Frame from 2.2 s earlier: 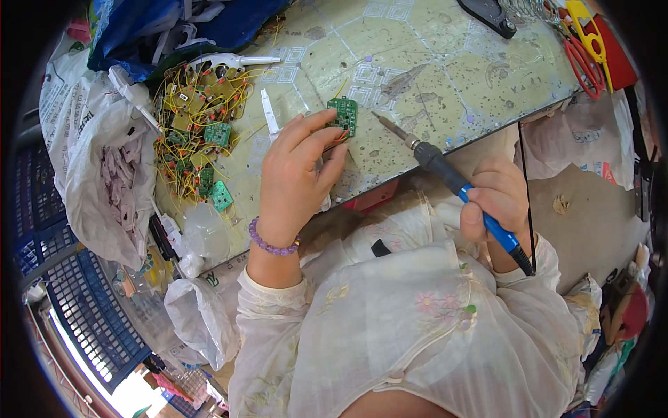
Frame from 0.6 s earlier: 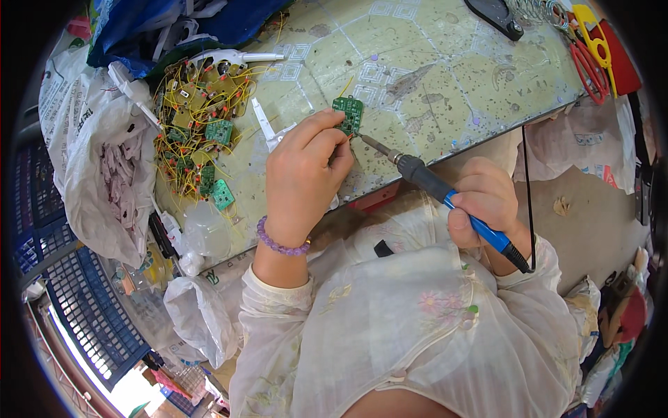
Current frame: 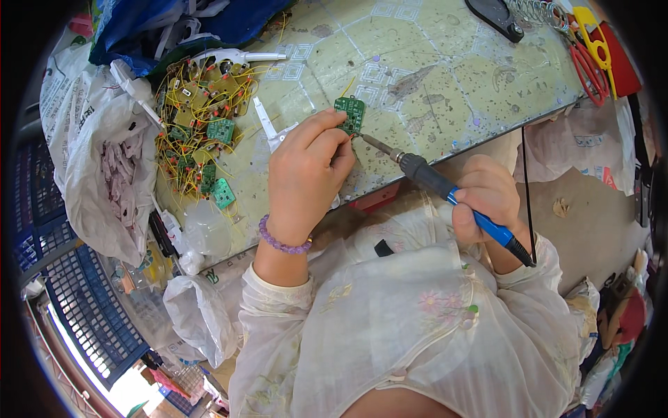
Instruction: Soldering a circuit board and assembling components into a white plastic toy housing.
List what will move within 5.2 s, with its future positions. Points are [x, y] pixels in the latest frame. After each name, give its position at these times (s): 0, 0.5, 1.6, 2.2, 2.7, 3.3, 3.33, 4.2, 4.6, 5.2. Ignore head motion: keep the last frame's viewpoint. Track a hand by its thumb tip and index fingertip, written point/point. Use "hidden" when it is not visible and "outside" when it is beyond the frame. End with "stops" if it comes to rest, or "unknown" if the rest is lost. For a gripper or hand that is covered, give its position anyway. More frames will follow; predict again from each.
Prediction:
blue and black soldering iron: [449, 191] [622, 147] [570, 27] stops
green circuit board with yellow wires: [350, 115] [346, 116] [355, 115] [359, 112] [361, 109] [282, 146] [281, 147] [286, 155] [265, 167] [313, 167]
white toy housing front with speaker: hidden hidden hidden [404, 32] [406, 94] [337, 124] stops
left hand: [339, 143]/[340, 140] [341, 144]/[339, 140] [223, 10]/[220, 5] [381, 94]/[396, 76] [362, 131]/[345, 94] [286, 172]/[254, 128] [285, 174]/[253, 130] [300, 171]/[270, 135] [280, 172]/[240, 136] [319, 161]/[314, 157]
right hand: [448, 202]/[460, 192] [628, 179]/[624, 170] [476, 81]/[489, 73] [400, 55]/[403, 30] [421, 92]/[419, 61] [330, 160]/[309, 96] [328, 166]/[303, 98] [275, 163]/[258, 143] [268, 171]/[251, 166] [518, 59]/[540, 47]

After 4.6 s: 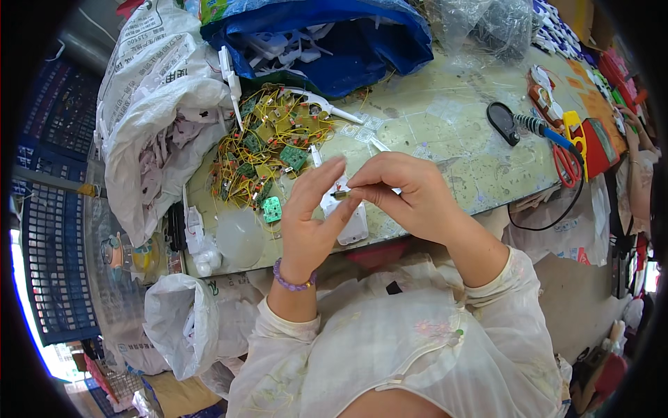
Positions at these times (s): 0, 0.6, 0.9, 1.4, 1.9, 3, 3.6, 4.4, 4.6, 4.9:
blue and black soldering iron: [549, 134] [549, 134] [552, 130] [534, 208] [478, 205] [465, 203] [466, 218] [484, 210] [481, 210] [479, 208]
green circuit board with yellow wires: [341, 193] [366, 207] [377, 212] hidden hidden hidden hidden hidden hidden hidden
white toy housing front with speaker: [388, 154] [388, 154] [388, 154] [418, 176] [414, 175] [409, 179] [409, 182] stops
left hand: [353, 199]/[338, 162] [379, 201]/[378, 197] [392, 206]/[392, 204] [395, 195]/[396, 195] stops
right hand: [359, 192]/[353, 183] [513, 156]/[528, 148] [545, 128]/[555, 128] [553, 222]/[560, 214] [490, 235]/[491, 218] [473, 231]/[479, 218] [467, 249]/[475, 235] [493, 239]/[496, 223] [487, 235]/[493, 221] [483, 233]/[490, 219]

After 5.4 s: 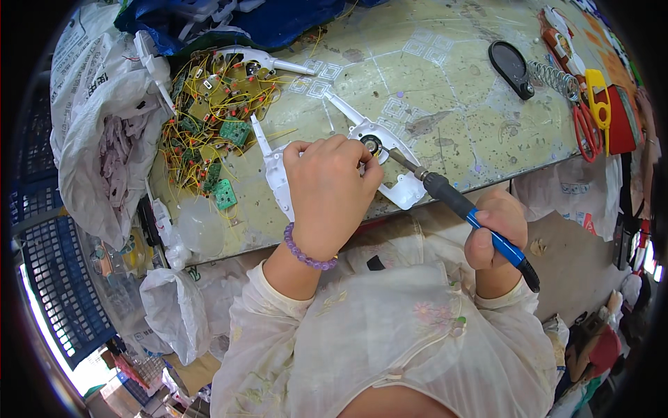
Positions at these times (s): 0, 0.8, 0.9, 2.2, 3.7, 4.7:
blue and black soldering iron: [466, 209] [467, 201] [470, 200] [563, 198] [574, 97] [574, 97]
white toy housing back with antenna: [278, 173] [278, 173] [278, 173] [278, 173] [283, 173] [272, 201]
white toy housing front with speaker: [379, 153] [379, 152] [379, 153] [383, 150] [386, 145] [271, 156]
left hand: [367, 160]/[361, 165] [369, 160]/[362, 166] [368, 161]/[362, 166] [369, 157]/[363, 161] [365, 203]/[343, 190] [272, 182]/[258, 167]
right hand: [471, 228]/[482, 214] [482, 217]/[488, 201] [485, 212]/[490, 197] [573, 222]/[580, 210] [419, 147]/[426, 146] [314, 213]/[278, 192]

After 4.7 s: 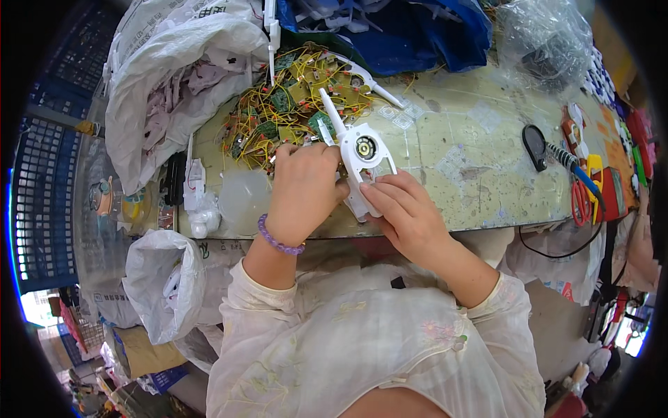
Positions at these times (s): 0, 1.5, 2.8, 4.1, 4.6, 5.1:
white toy housing back with antenna: [353, 193] [147, 269] hidden hidden hidden hidden
white toy housing front with speaker: [367, 156] [146, 263] hidden hidden hidden hidden
white toy housing back with antenna: [195, 184] [195, 184] [201, 182] [360, 193] [371, 184] [391, 188]
green circuit board with yellow wires: [318, 124] [318, 124] [318, 124] [320, 128] [295, 122] [388, 170]
left hand: [341, 181]/[334, 164] [150, 280]/[138, 255] [201, 147]/[193, 136] [321, 143]/[317, 108] [299, 140]/[279, 106] [393, 193]/[362, 123]
right hand: [377, 217]/[365, 186] [417, 219]/[414, 205] [406, 218]/[405, 208] [385, 235]/[389, 211] [374, 245]/[379, 209] [404, 207]/[407, 177]

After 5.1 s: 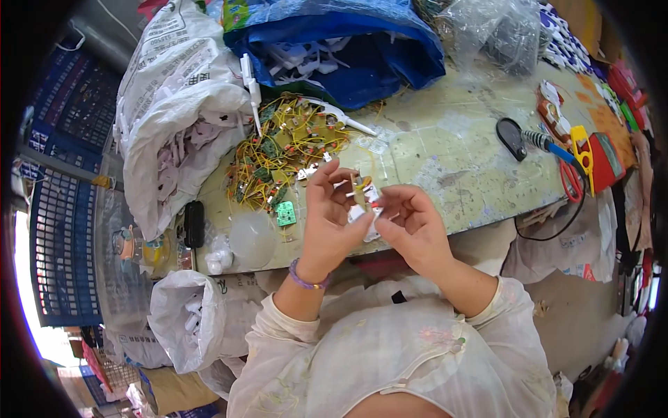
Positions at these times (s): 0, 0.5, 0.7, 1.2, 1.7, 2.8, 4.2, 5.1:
green circuit board with yellow wires: [361, 193] [379, 202] [404, 189] [430, 163] [406, 197] [408, 198] [403, 196] [408, 197]
left hand: [371, 213]/[334, 157] [385, 217]/[358, 184] [388, 218]/[366, 187] [372, 191]/[364, 187] [389, 203]/[386, 200] [392, 206]/[389, 202] [387, 214]/[384, 211] [389, 217]/[389, 213]
right hand: [380, 224]/[381, 197] [389, 216]/[380, 202] [411, 198]/[412, 186] [442, 168]/[446, 155] [414, 196]/[411, 187] [410, 206]/[408, 197] [405, 211]/[403, 203] [407, 209]/[408, 195]

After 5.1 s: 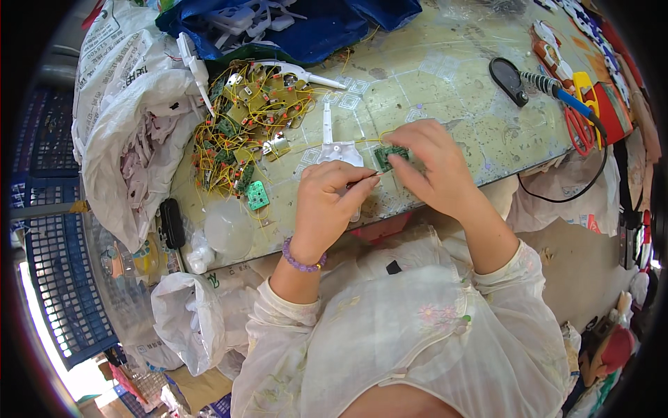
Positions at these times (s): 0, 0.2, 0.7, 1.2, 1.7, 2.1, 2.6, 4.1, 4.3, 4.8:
blue and black soldering iron: [561, 94] [561, 94] [561, 94] [561, 94] [561, 94] [567, 93] [528, 223] [446, 224] stops
right hand: [392, 171]/[391, 155] [397, 166]/[394, 143] [391, 183]/[393, 171] [395, 219]/[394, 208] [543, 131]/[565, 131] [565, 84]/[570, 88] [545, 243]/[551, 233] [446, 245]/[451, 237] [447, 244]/[451, 236] [450, 241]/[456, 231]

